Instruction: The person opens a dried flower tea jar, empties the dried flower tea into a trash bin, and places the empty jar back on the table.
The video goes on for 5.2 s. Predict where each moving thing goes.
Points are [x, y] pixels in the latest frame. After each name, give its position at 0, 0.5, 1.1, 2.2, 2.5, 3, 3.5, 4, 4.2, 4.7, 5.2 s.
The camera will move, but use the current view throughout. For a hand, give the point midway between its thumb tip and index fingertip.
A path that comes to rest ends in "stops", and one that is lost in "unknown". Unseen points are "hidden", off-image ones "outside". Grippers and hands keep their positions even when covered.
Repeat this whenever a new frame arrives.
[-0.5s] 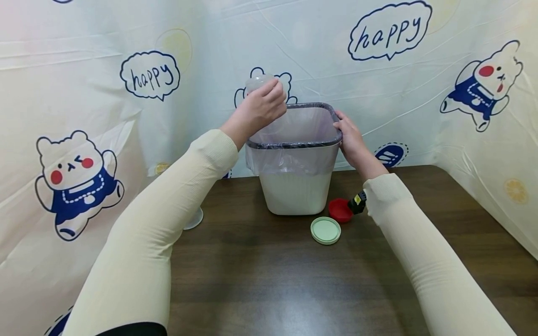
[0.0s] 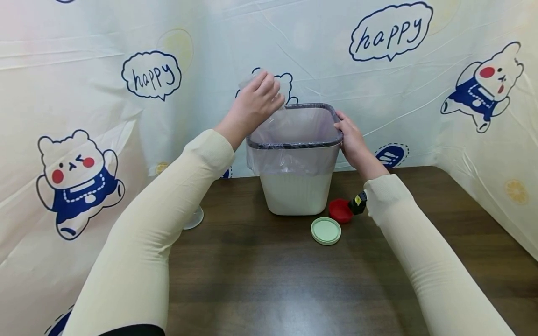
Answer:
clear plastic jar: [261, 94] [260, 100] [257, 97] [254, 120] [263, 142] [273, 172] [284, 200] [292, 222] [295, 230] [297, 241] [297, 245]
left hand: [261, 93] [253, 92] [249, 98] [256, 127] [263, 144] [273, 175] [282, 203] [289, 227] [291, 234] [294, 246] [295, 249]

